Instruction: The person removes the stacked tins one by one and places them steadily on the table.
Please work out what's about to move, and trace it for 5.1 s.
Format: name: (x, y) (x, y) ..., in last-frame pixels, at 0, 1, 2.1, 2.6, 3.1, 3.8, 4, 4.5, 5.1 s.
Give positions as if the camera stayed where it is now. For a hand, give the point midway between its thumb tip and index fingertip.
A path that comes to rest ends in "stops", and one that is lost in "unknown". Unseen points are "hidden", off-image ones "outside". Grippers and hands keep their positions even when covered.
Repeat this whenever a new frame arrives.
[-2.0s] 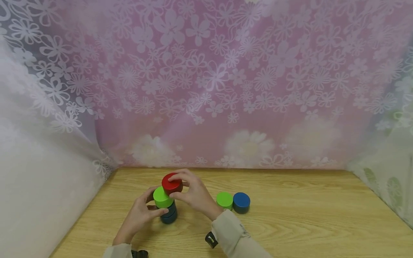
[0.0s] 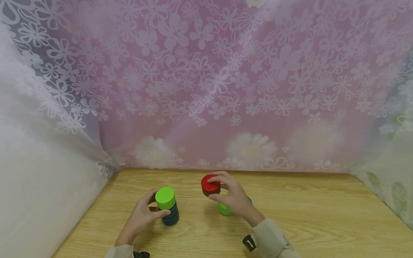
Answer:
red round tin: (211, 185) (229, 185) (242, 188) (249, 190) (257, 192) (261, 197) (262, 199) (260, 204) (260, 205)
right hand: (211, 189) (230, 188) (246, 193) (253, 195) (263, 198) (268, 202) (268, 204) (267, 209) (263, 203)

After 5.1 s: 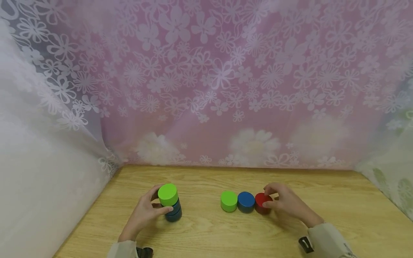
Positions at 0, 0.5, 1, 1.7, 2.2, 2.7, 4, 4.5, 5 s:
green round tin: (168, 194) (168, 194) (168, 194) (168, 194) (168, 194) (168, 194) (168, 195) (170, 193) (181, 190)
left hand: (176, 195) (176, 195) (177, 197) (177, 203) stops
right hand: (267, 200) (247, 182) (222, 181) (203, 185) (190, 188) (181, 190) (172, 194) (172, 194) (183, 193)

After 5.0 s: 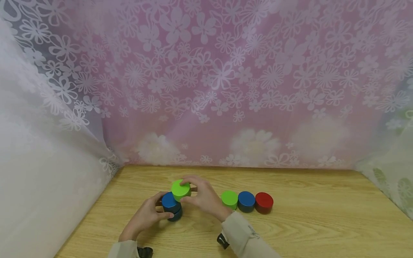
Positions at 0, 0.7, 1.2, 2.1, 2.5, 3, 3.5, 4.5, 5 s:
green round tin: (181, 190) (195, 189) (206, 187) (222, 185) (228, 184) (236, 185) (245, 183) (259, 186) (266, 187)
right hand: (184, 192) (197, 192) (207, 189) (224, 187) (230, 187) (238, 186) (248, 185) (263, 188) (271, 191)

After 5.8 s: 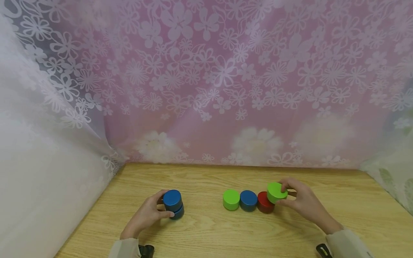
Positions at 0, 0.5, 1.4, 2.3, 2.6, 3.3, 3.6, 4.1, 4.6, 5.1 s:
green round tin: (277, 192) (283, 195) (284, 203) stops
right hand: (283, 197) (290, 199) (291, 209) (265, 185) (248, 186) (226, 187) (213, 189) (190, 194) (179, 199) (176, 202)

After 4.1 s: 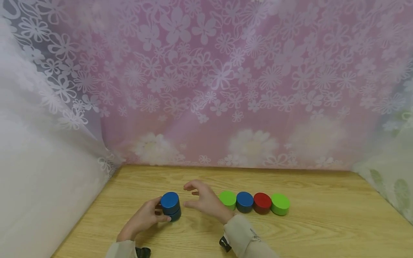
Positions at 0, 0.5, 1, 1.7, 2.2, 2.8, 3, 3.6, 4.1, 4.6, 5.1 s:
blue round tin: (170, 202) (170, 202) (170, 203) (173, 200) (182, 196) (191, 193) (195, 193) (205, 191) (218, 187) (233, 184) (243, 185)
right hand: (187, 196) (176, 200) (173, 204) (175, 203) (184, 199) (193, 197) (196, 196) (206, 194) (219, 190) (234, 186) (245, 187)

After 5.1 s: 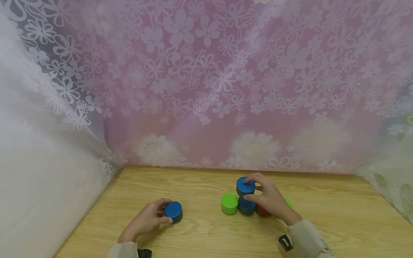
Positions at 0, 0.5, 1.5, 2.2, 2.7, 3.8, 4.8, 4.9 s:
blue round tin: (245, 187) (253, 188) (265, 191) (277, 192) (284, 194) (301, 199) (302, 210) (301, 209)
right hand: (247, 189) (255, 190) (267, 192) (278, 194) (285, 195) (302, 201) (306, 213) (305, 213)

